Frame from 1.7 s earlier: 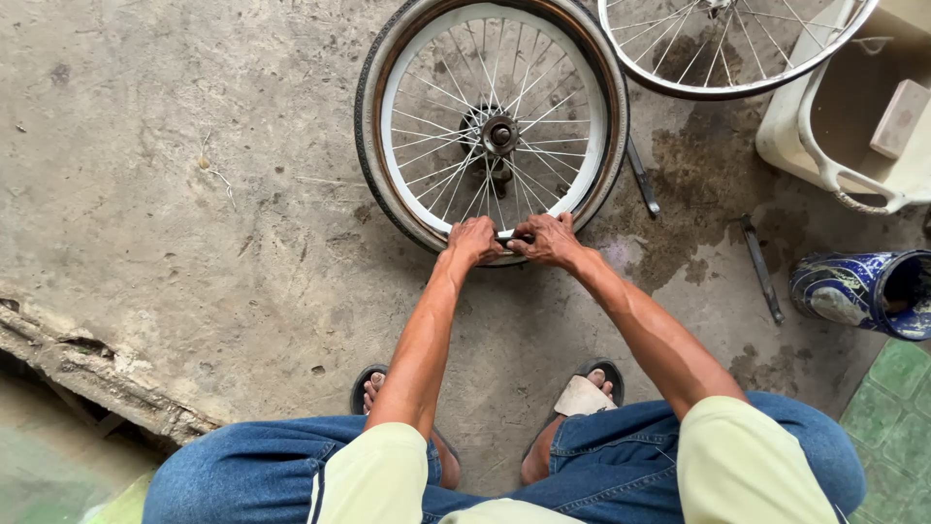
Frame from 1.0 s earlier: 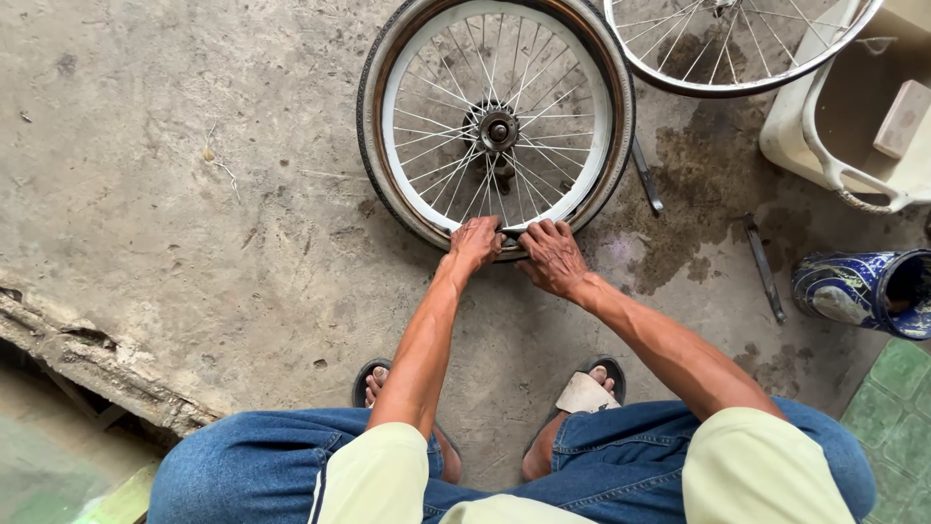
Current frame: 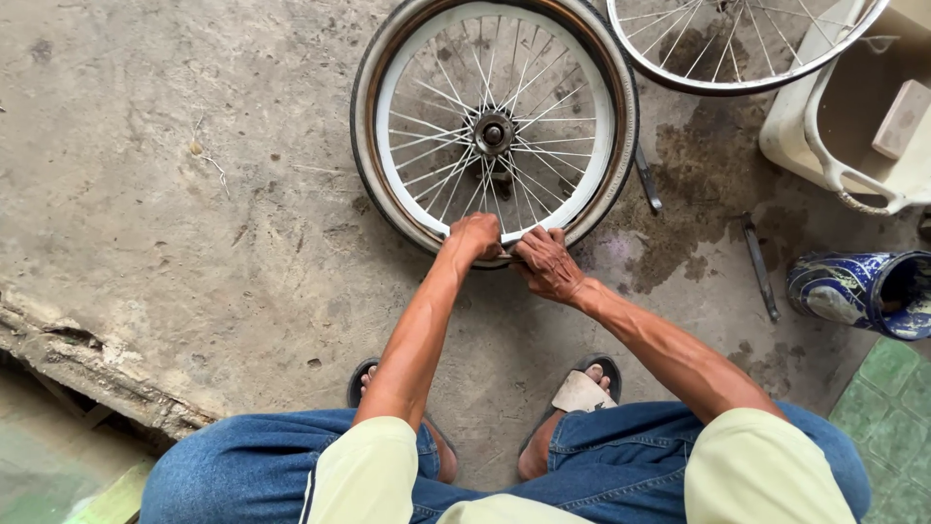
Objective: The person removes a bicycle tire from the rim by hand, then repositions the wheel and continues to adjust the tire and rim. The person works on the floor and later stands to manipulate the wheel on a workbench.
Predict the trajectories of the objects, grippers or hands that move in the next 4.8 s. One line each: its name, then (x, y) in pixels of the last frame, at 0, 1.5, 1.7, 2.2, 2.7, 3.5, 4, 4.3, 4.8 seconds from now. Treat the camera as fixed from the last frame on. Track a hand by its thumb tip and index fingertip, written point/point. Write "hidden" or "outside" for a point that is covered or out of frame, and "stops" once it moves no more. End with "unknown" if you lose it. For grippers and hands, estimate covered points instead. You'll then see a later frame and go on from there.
left hand: (501, 254)/(494, 239) (441, 242)/(415, 236) (440, 221)/(423, 207) (425, 251)/(438, 231) (429, 275)/(433, 220) (447, 264)/(462, 247) (451, 251)/(468, 236) (451, 248)/(464, 237) (444, 245)/(467, 215)
right hand: (512, 268)/(516, 257) (506, 271)/(515, 257) (507, 263)/(512, 244) (522, 273)/(527, 247) (524, 272)/(536, 239) (477, 245)/(487, 235) (473, 244)/(481, 236) (473, 235)/(482, 235) (469, 257)/(489, 246)

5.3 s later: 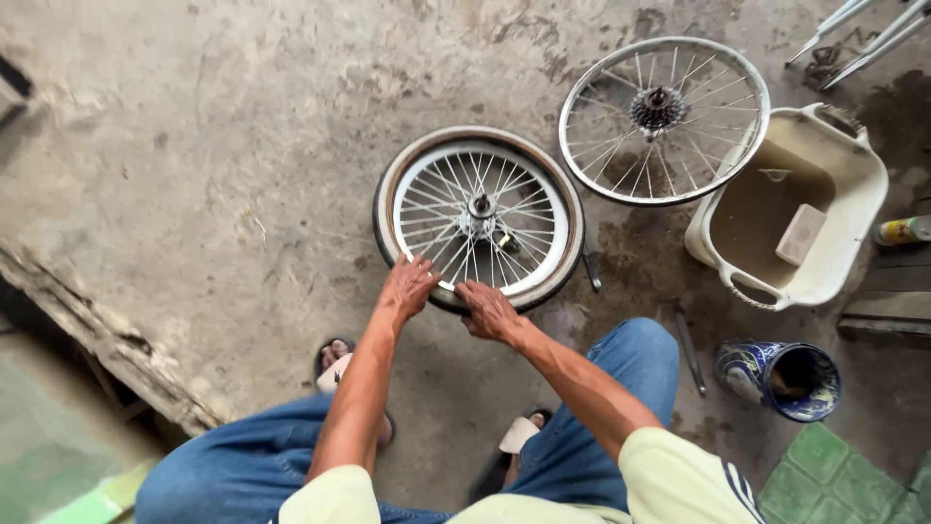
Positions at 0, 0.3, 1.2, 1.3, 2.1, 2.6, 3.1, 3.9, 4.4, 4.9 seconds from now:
left hand: (428, 287)/(448, 267) (430, 299)/(431, 270) (414, 241)/(358, 241) (437, 259)/(376, 245) (458, 337)/(464, 320) (460, 336)/(460, 332) (434, 330)/(435, 309) (422, 324)/(422, 302) (419, 319)/(419, 312) (423, 184)/(387, 163)
right hand: (462, 320)/(455, 289) (452, 319)/(450, 291) (553, 240)/(588, 241) (548, 249)/(593, 258) (511, 338)/(506, 312) (515, 337)/(506, 316) (530, 325)/(524, 317) (524, 324)/(520, 318) (517, 315)/(512, 316) (515, 307)/(511, 304)

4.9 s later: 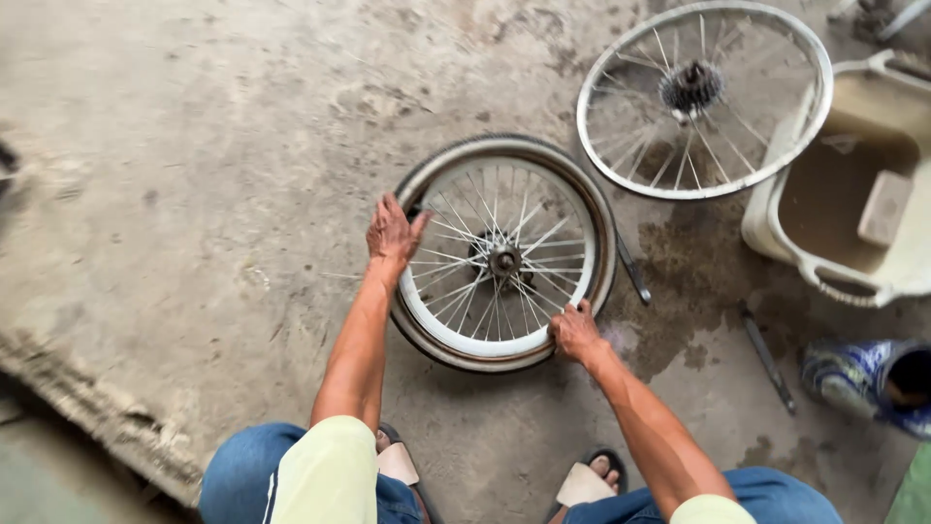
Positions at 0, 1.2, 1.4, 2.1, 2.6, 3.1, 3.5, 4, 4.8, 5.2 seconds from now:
left hand: (435, 208)/(393, 190) (423, 219)/(400, 187) (424, 228)/(396, 185) (423, 238)/(407, 200) (433, 245)/(415, 206) (427, 234)/(414, 206) (428, 234)/(409, 205) (439, 224)/(423, 219) (443, 228)/(408, 211) (437, 215)/(398, 207)
right hand: (552, 330)/(547, 327) (455, 235)/(454, 220) (432, 219)/(432, 211) (421, 212)/(422, 210) (425, 214)/(441, 218) (431, 208)/(453, 186) (426, 213)/(466, 168) (432, 194)/(467, 168) (434, 277)/(435, 275) (398, 329)/(423, 310)

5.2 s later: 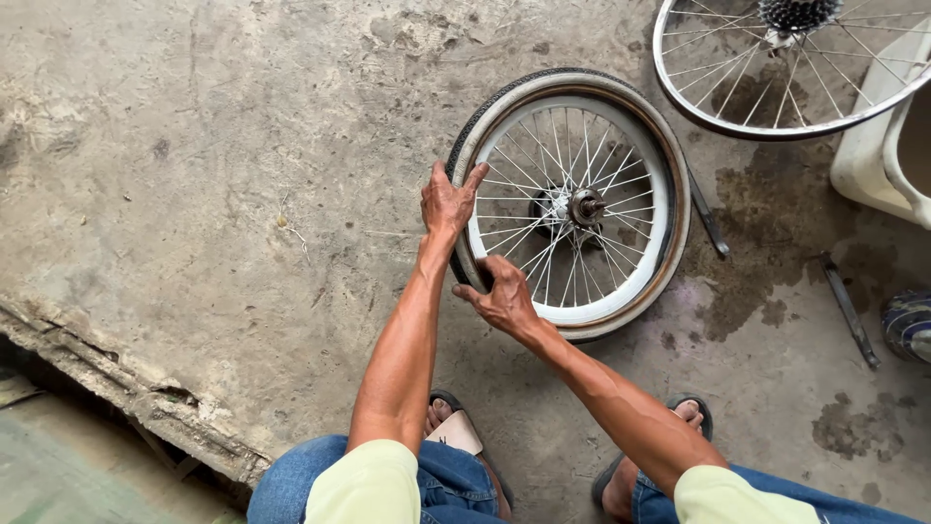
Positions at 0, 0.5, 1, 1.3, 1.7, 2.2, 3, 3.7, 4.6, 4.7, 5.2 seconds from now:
left hand: (487, 165)/(438, 159) (466, 185)/(444, 175) (456, 190)/(439, 182) (448, 192)/(431, 181) (453, 192)/(448, 185) (457, 192)/(449, 184) (460, 190)/(454, 180) (474, 172)/(442, 162) (451, 238)/(453, 240) stops
right hand: (451, 291)/(474, 271) (463, 308)/(474, 282) (522, 349)/(526, 323) (521, 348)/(525, 322) (527, 353)/(528, 319) (516, 327)/(516, 296) (498, 317)/(511, 317) (496, 312)/(515, 310) (482, 296)/(496, 288) (490, 302)/(499, 277) (541, 328)/(547, 300)

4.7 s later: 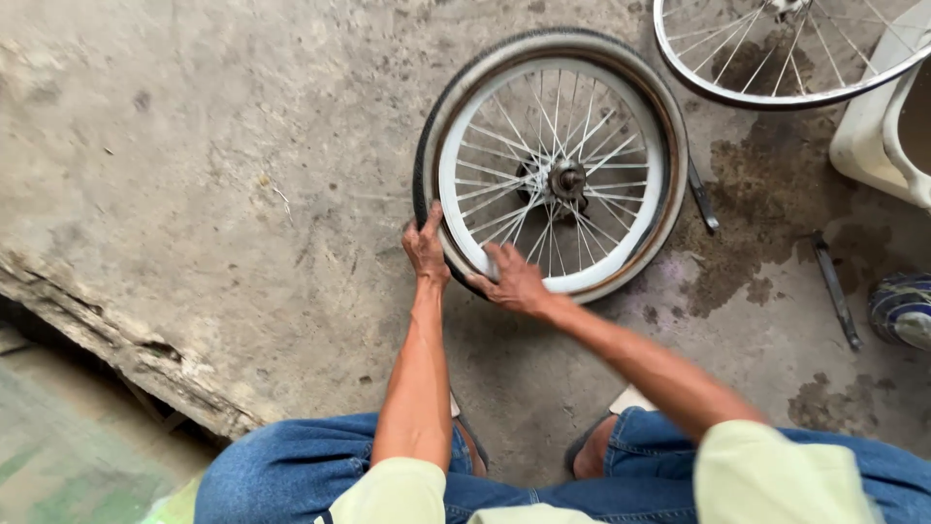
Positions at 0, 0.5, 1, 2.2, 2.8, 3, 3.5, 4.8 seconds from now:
white-rimmed bicycle wheel with tire: (553, 169) (552, 168) (553, 168) (553, 170) (556, 168) (556, 168) (552, 176) (649, 204)
left hand: (436, 202)/(440, 204) (437, 202)/(439, 203) (440, 186)/(443, 191) (440, 187)/(444, 190) (444, 188)/(448, 190) (443, 191)/(449, 194) (466, 215)/(464, 212) (491, 189)/(494, 190)
right hand: (475, 271)/(486, 247) (526, 299)/(534, 272) (525, 289)/(521, 268) (495, 269)/(501, 244) (494, 277)/(494, 249) (500, 277)/(501, 247) (493, 282)/(488, 250) (826, 284)/(806, 289)

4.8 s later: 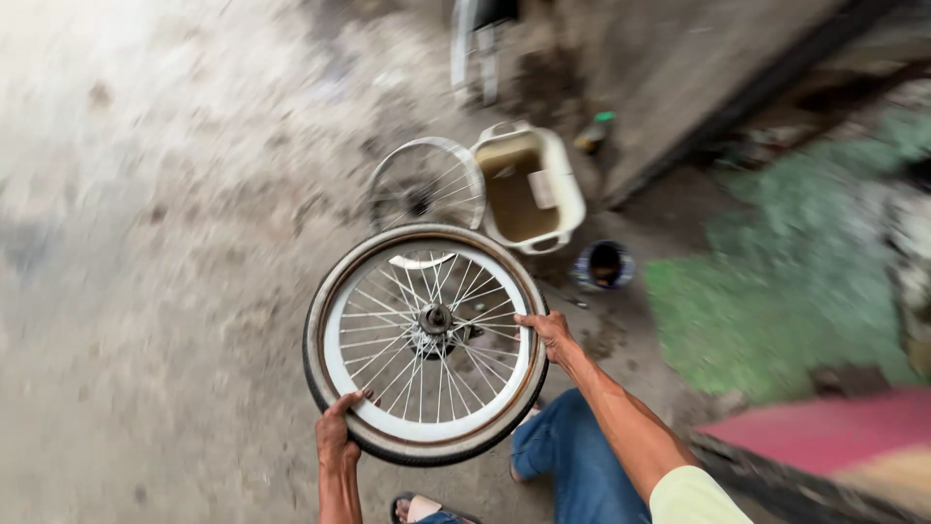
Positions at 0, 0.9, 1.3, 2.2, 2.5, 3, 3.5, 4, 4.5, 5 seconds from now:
white-rimmed bicycle wheel with tire: (428, 342) (789, 314) (929, 273) outside outside outside outside outside outside outside
left hand: (358, 394)/(361, 389) (714, 277)/(700, 274) (877, 212)/(854, 219) outside outside outside outside outside outside outside
right hand: (515, 318)/(518, 319) (856, 381)/(839, 387) outside outside outside outside outside/(916, 14) outside outside outside

